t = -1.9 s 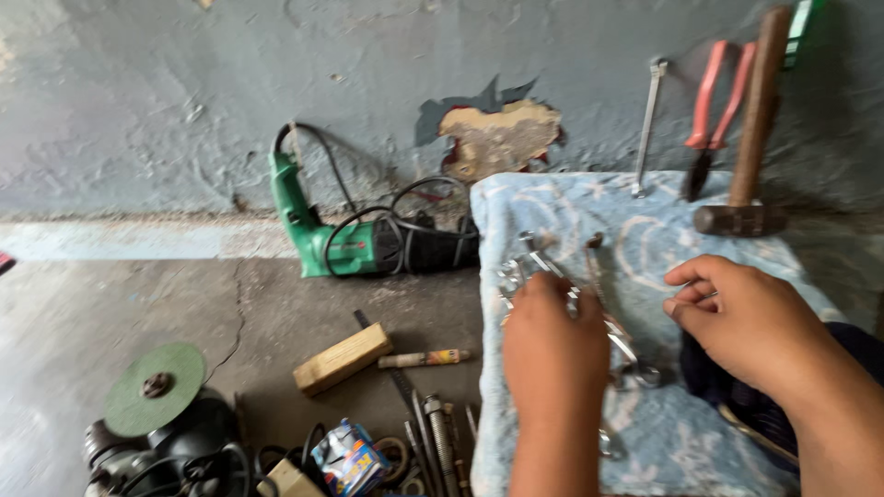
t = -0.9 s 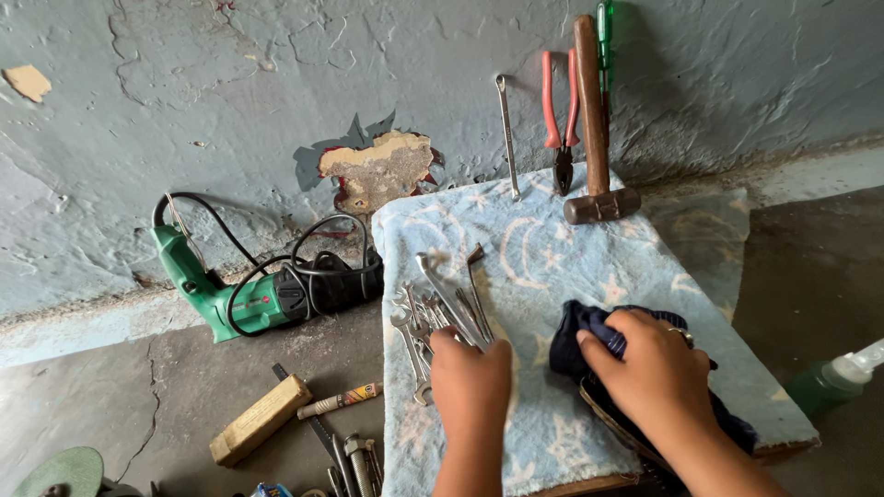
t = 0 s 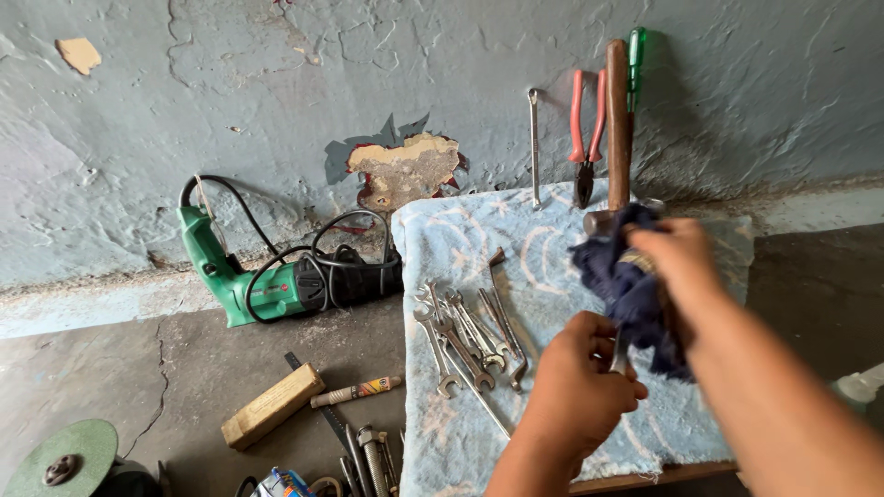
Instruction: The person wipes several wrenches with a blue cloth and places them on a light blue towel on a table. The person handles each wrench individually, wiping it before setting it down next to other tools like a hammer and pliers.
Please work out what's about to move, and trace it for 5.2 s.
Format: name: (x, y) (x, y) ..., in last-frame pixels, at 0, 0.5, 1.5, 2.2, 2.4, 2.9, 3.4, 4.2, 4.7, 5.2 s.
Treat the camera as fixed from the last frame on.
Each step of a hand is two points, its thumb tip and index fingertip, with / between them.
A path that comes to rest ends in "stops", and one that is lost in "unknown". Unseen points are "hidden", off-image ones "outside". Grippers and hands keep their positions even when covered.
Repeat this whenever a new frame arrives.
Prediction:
dark blue cloth: (633, 287) (684, 271) (628, 301) (595, 388) (601, 387) (581, 409) (590, 353) (567, 376) (628, 425) (664, 413)
large silver ring wrench: (626, 324) (637, 317) (628, 273) (501, 276) (446, 303) (411, 318) (489, 316) (471, 311) (432, 300) (438, 305)
left hand: (631, 387)/(623, 334) (600, 384)/(626, 332) (585, 347)/(593, 328) (500, 283)/(509, 282) (430, 291)/(451, 293) (386, 311)/(406, 302) (488, 306)/(503, 297) (452, 304)/(464, 295) (429, 281)/(439, 277) (438, 294)/(439, 286)
right hand: (631, 232)/(634, 230) (738, 183)/(688, 203) (672, 240)/(650, 245) (537, 334)/(531, 322) (519, 361)/(518, 350) (527, 359)/(521, 333) (610, 274)/(590, 294) (594, 298)/(582, 306) (593, 368)/(584, 343) (563, 367)/(555, 307)

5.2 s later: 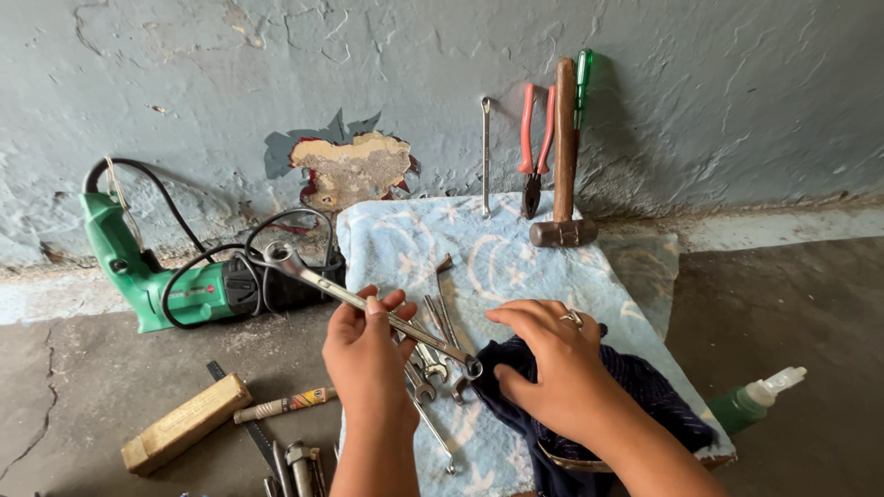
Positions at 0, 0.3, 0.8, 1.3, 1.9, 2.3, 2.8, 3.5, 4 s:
dark blue cloth: (587, 414) (533, 405) stops
large silver ring wrench: (373, 311) (416, 294) (439, 266) (464, 247) (752, 350) (685, 200) (548, 173) (532, 169) (529, 167)
left hand: (373, 299)/(375, 290) (423, 295)/(428, 279) (444, 271)/(446, 257) (485, 253)/(466, 230) (697, 297)/(646, 282) (661, 191)/(637, 176) (535, 167)/(529, 164) (525, 158)/(523, 161) (524, 156)/(520, 159)
right hand: (497, 373)/(491, 314) (459, 365)/(459, 325) (489, 330)/(485, 303) (518, 376)/(519, 339) (759, 441)/(712, 379) (801, 299)/(766, 283) (761, 228)/(732, 214) (700, 207)/(683, 198) (694, 214)/(678, 204)

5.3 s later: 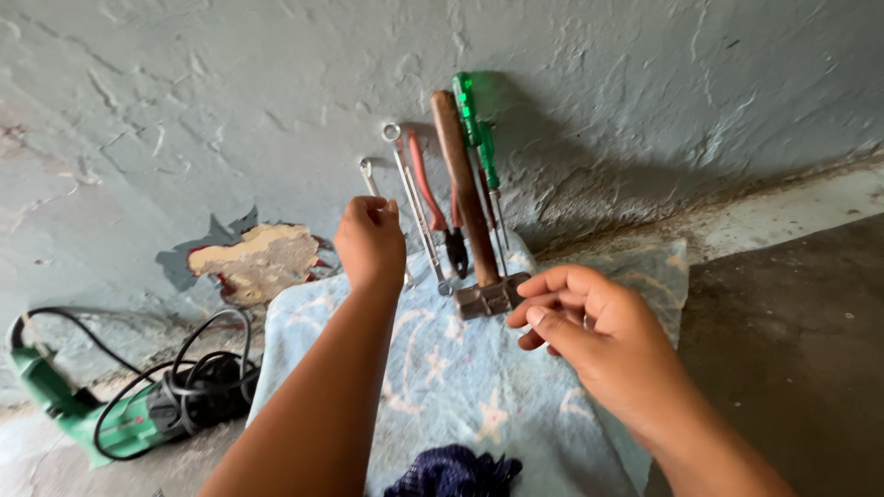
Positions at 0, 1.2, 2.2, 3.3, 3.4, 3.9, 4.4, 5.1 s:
dark blue cloth: (453, 475) (455, 491) (562, 439) (582, 389) (550, 387) (496, 378) (497, 405) (445, 447)
dark brown ring wrench: hidden (314, 447) outside (343, 482) (375, 462) (378, 476) (332, 415) (406, 412)
left hand: (392, 206)/(382, 210) (302, 482)/(299, 469) outside outside outside outside (318, 491)/(345, 492) outside
right hand: (534, 314)/(520, 295) outside (463, 414)/(462, 380) (429, 378)/(425, 361) (421, 378)/(420, 361) (438, 390)/(438, 370) (441, 416)/(456, 363) (361, 455)/(391, 419)

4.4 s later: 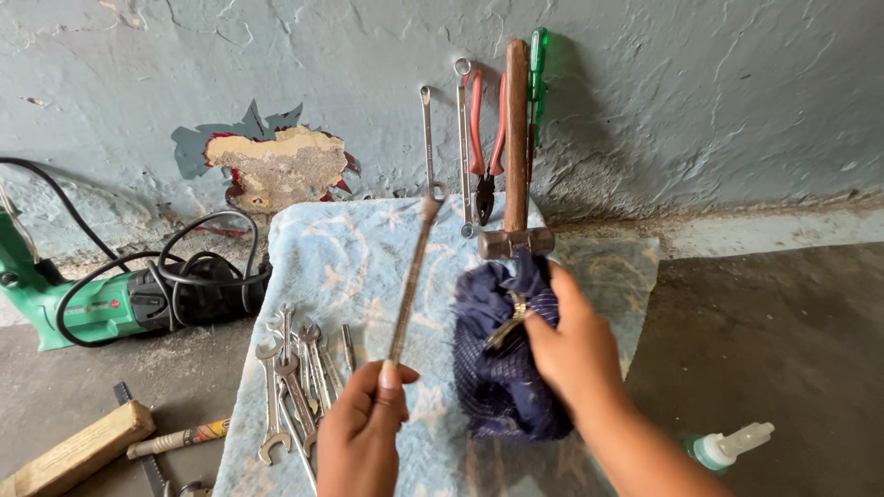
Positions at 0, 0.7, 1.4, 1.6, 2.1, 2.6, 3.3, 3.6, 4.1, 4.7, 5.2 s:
dark blue cloth: (508, 348) (461, 380) (451, 401) (465, 413) (475, 426) (477, 421) (464, 432) (473, 433) (523, 389) (542, 348) (536, 344)
dark brown ring wrench: (406, 311) (485, 310) (462, 288) (440, 300) (328, 343) (306, 359) (320, 341) (335, 333) (336, 297) (409, 162) (438, 166)
left hand: (393, 374)/(409, 383) (453, 407)/(459, 392) (427, 418)/(404, 377) (410, 398)/(387, 333) (345, 353)/(357, 346) (302, 356)/(318, 354) (332, 344)/(338, 338) (386, 359)/(377, 340) (380, 346)/(379, 323) (435, 196)/(428, 174) (450, 194)/(449, 179)
right hand: (522, 313)/(533, 274) (469, 327)/(481, 309) (438, 352)/(458, 294) (436, 375)/(449, 308) (410, 444)/(407, 396) (436, 425)/(420, 391) (444, 415)/(433, 375) (429, 410)/(437, 383) (503, 314)/(512, 307) (530, 300)/(540, 300) (527, 307)/(535, 305)

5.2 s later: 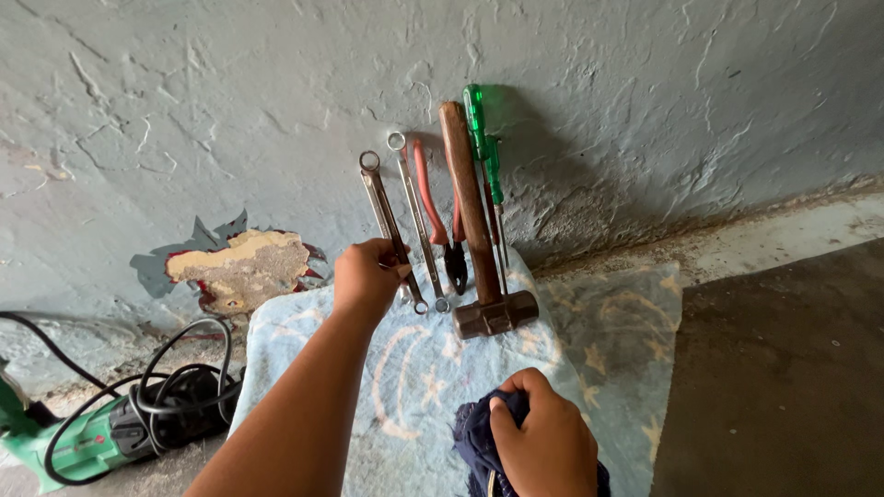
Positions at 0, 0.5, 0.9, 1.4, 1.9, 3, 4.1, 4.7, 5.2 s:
dark blue cloth: (511, 449) (506, 443) (504, 441) (504, 440) (493, 432) (492, 429) outside outside outside
dark brown ring wrench: (394, 235) (396, 219) (400, 216) (400, 216) (389, 206) stops
left hand: (407, 267)/(406, 249) (406, 251)/(406, 237) (408, 250)/(404, 233) (409, 249)/(403, 233) (389, 256)/(373, 245) (396, 260)/(396, 256) (230, 482)/(231, 454) outside outside
right hand: (497, 403)/(509, 395) (495, 404)/(506, 395) (494, 402)/(503, 396) (494, 402)/(503, 395) (495, 407)/(502, 401) (497, 411)/(504, 401) (445, 426)/(456, 412) outside/(392, 435) (386, 489)/(396, 462)

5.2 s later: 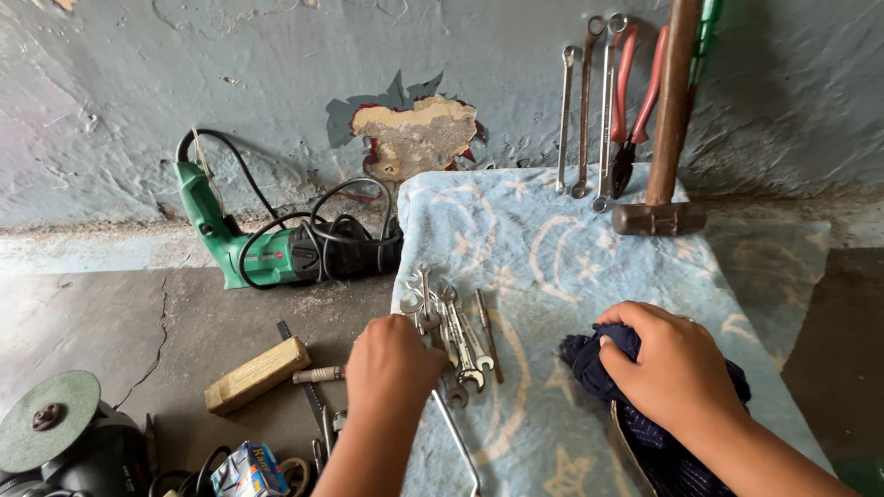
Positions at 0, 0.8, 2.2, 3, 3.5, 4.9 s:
dark blue cloth: (649, 407) (661, 414) (620, 428) (617, 439) (714, 373) (672, 328)
small silver ring wrench: (450, 428) (586, 424) (555, 339) (503, 337) (505, 351) (549, 148)
left hand: (435, 362)/(410, 358) (599, 392)/(581, 392) (563, 350)/(557, 353) (536, 336)/(532, 350) (535, 359)/(509, 338) (548, 166)/(546, 160)
right hand: (600, 342)/(605, 325) (620, 323)/(616, 317) (543, 384)/(563, 384) (563, 375)/(559, 384) (713, 268)/(724, 257) (640, 278)/(646, 293)

